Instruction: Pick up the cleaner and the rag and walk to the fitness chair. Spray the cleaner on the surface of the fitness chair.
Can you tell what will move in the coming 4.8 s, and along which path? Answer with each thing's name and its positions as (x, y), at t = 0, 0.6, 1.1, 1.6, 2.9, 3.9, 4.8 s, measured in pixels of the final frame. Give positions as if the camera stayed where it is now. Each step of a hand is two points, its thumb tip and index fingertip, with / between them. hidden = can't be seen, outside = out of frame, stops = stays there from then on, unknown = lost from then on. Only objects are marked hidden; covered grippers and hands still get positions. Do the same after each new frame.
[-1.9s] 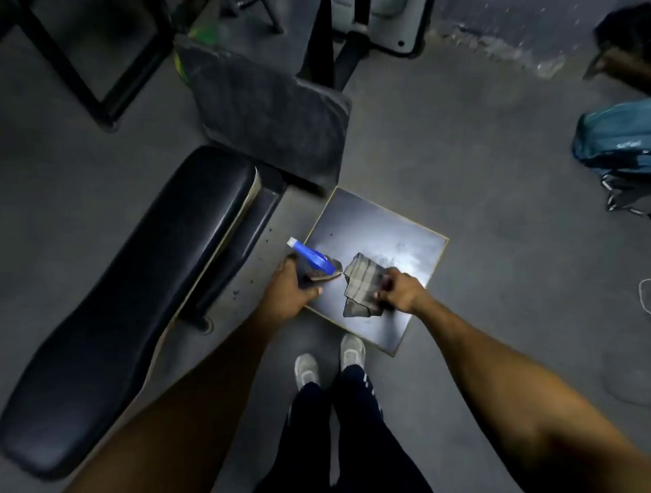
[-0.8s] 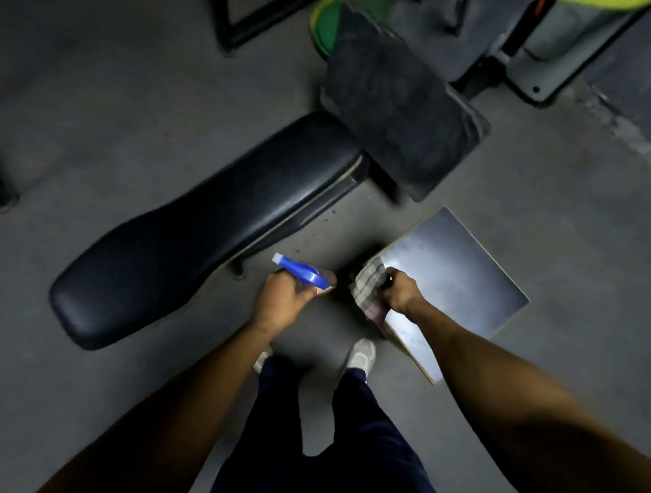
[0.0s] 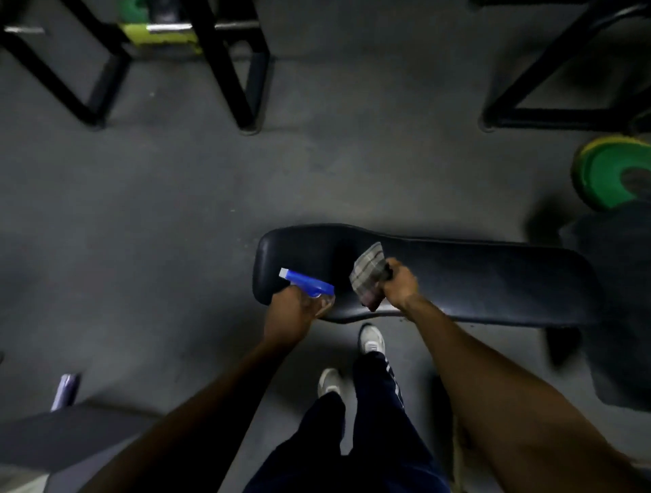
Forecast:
spray bottle with blue trigger: (314, 293) (280, 280) (321, 274) (447, 306) (637, 380) (549, 321) (533, 339)
plaid rag: (369, 275) (321, 266) (319, 260) stops
left hand: (326, 300)/(315, 311) (294, 285)/(287, 276) (328, 282)/(323, 275) (452, 301)/(452, 289) (620, 318)/(618, 309) (516, 301)/(537, 269) (523, 303)/(539, 268)
right hand: (384, 284)/(376, 273) (335, 265)/(336, 255) (333, 282)/(329, 260) (457, 280)/(461, 273) outside (555, 296)/(559, 302) (538, 318)/(545, 323)

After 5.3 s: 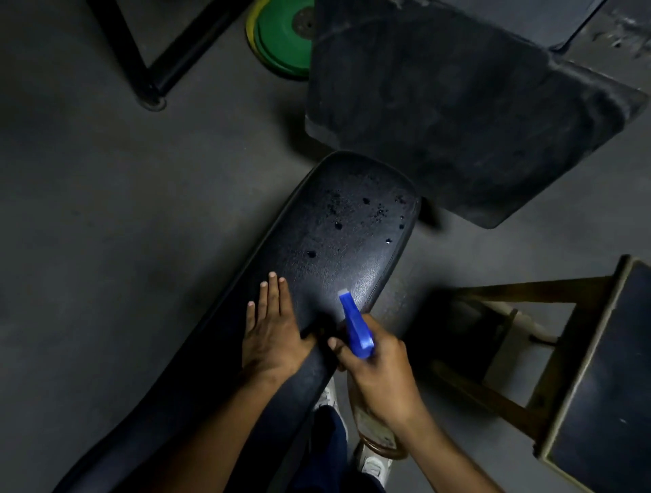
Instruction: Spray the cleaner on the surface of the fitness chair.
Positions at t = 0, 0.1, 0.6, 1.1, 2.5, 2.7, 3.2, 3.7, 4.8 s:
spray bottle with blue trigger: (369, 381) (378, 397) (426, 407) (398, 441) (426, 482) outside outside outside (304, 319)
left hand: (319, 327)/(276, 276) (322, 336)/(276, 286) (316, 385)/(269, 336) (302, 407)/(259, 356) (293, 456)/(243, 397) (292, 452)/(244, 398) outside/(194, 456) outside/(174, 487) (260, 431)/(201, 395)
right hand: (331, 342)/(343, 340) (342, 357)/(356, 358) (392, 371)/(407, 377) (347, 424)/(361, 423) (370, 475)/(386, 480) outside outside outside (233, 380)/(242, 354)

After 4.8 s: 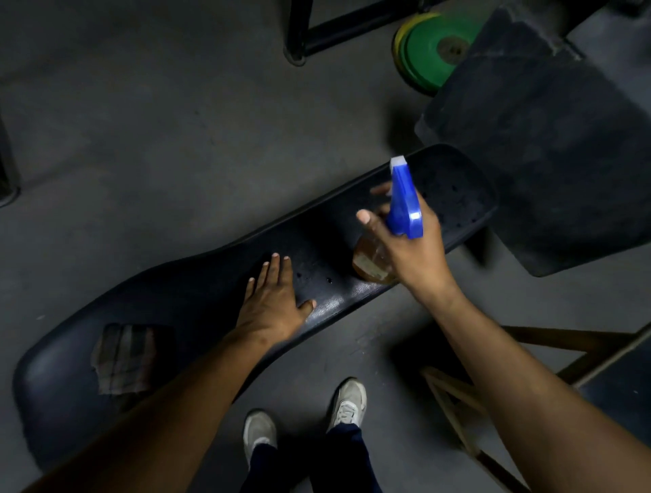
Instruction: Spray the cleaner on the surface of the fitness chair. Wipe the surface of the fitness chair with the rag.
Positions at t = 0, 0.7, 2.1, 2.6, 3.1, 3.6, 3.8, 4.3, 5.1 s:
spray bottle with blue trigger: (390, 229) (377, 204) (385, 215) (385, 215) (385, 215) (385, 215) (385, 215) (377, 213) (226, 280)
plaid rag: (132, 359) (132, 359) (132, 359) (133, 356) (194, 341) (352, 300) (406, 281) (430, 250) (312, 265)
left hand: (313, 296)/(282, 252) (324, 290)/(291, 250) (139, 395)/(86, 368) (102, 422)/(56, 396) (150, 381)/(107, 343) (299, 317)/(265, 270) (357, 283)/(319, 233) (399, 230)/(383, 210) (240, 289)/(221, 276)
right hand: (361, 212)/(377, 197) (357, 209)/(373, 172) (153, 390)/(159, 340) (124, 397)/(104, 374) (213, 370)/(179, 351) (368, 338)/(345, 306) (415, 318)/(399, 286) (439, 285)/(426, 255) (330, 300)/(304, 271)

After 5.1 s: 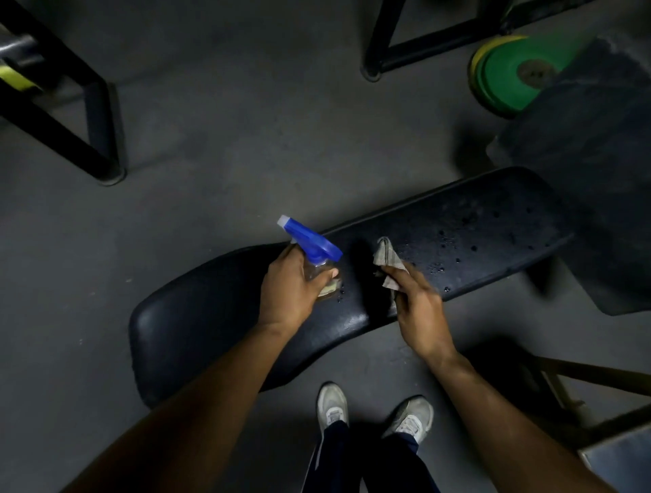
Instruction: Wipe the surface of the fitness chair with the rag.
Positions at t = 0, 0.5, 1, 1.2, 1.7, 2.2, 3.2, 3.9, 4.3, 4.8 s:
spray bottle with blue trigger: (317, 264) (307, 272) stops
plaid rag: (390, 263) (384, 264) (404, 268) (426, 281) (572, 273) (594, 220) (556, 209) (552, 202) (498, 190) (544, 217)
left hand: (335, 272)/(320, 259) (327, 289)/(303, 258) (324, 329)/(282, 297) (360, 352)/(317, 318) (486, 306)/(450, 271) (516, 241)/(491, 208) (486, 200)/(477, 183) (490, 198)/(477, 182) (482, 201)/(471, 179) (480, 207)/(467, 185)
right hand: (404, 296)/(384, 267) (398, 296)/(378, 269) (411, 298)/(397, 273) (435, 313)/(421, 285) (578, 308)/(582, 262) (593, 248)/(619, 210) (542, 223)/(548, 205) (539, 215)/(545, 198) (491, 210)/(491, 184) (524, 234)/(541, 211)

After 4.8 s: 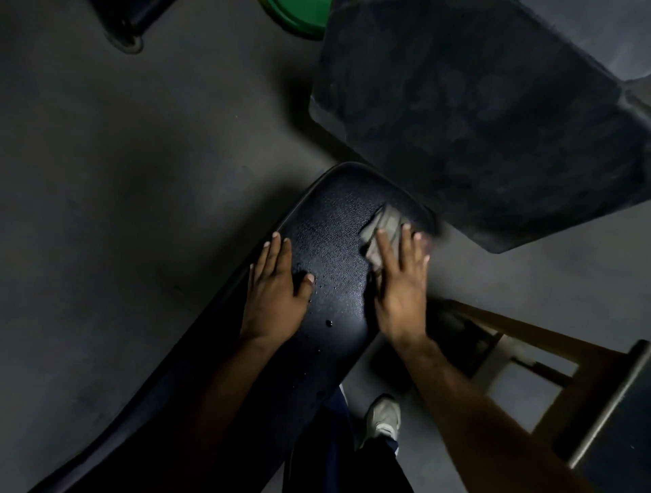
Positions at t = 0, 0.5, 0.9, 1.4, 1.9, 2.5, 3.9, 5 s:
plaid rag: (390, 237) (323, 217) (314, 298) (274, 289) (306, 250) (341, 332) (288, 368) (184, 412)
left hand: (309, 273)/(283, 237) (265, 297)/(231, 267) (249, 313)/(223, 286) (240, 315)/(220, 295) (249, 342)/(223, 323) (262, 374)/(233, 353) (238, 485)/(213, 442) outside/(205, 474)
right hand: (378, 268)/(385, 231) (327, 246)/(314, 208) (340, 327)/(303, 296) (283, 325)/(254, 292) (307, 277)/(293, 247) (362, 360)/(329, 332) (315, 391)/(275, 363) (213, 428)/(162, 414)

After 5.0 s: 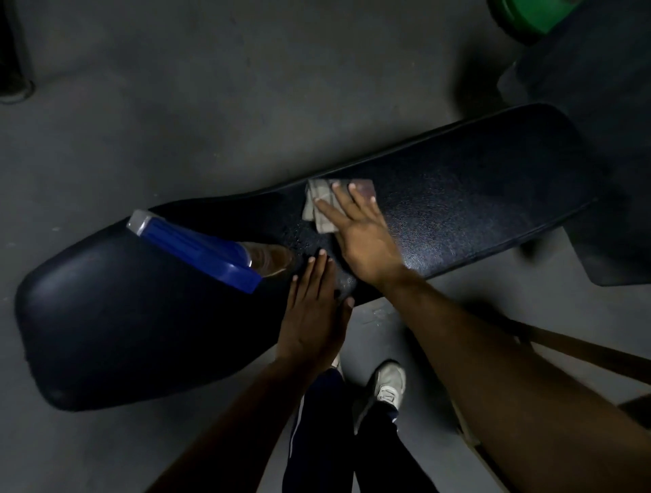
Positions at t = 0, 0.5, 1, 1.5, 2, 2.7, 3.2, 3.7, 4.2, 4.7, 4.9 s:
plaid rag: (336, 203) (370, 199) (341, 265) (316, 231) (320, 292) (351, 276) (361, 193) (319, 194) (364, 263) (457, 243) (428, 224)
left hand: (348, 298)/(328, 257) (337, 324)/(313, 286) (327, 332)/(298, 293) (326, 339)/(295, 302) (319, 330)/(285, 302) (339, 328)/(305, 294) (340, 326)/(310, 289) (339, 331)/(310, 292) (348, 330)/(312, 293) (356, 330)/(321, 294) (341, 332)/(304, 297)
right hand: (345, 232)/(321, 194) (381, 228)/(359, 192) (368, 288)/(325, 256) (339, 255)/(296, 227) (344, 321)/(303, 296) (375, 299)/(335, 269) (376, 228)/(352, 187) (352, 212)/(307, 186) (389, 293)/(351, 260) (488, 285)/(453, 236) (441, 259)/(421, 218)

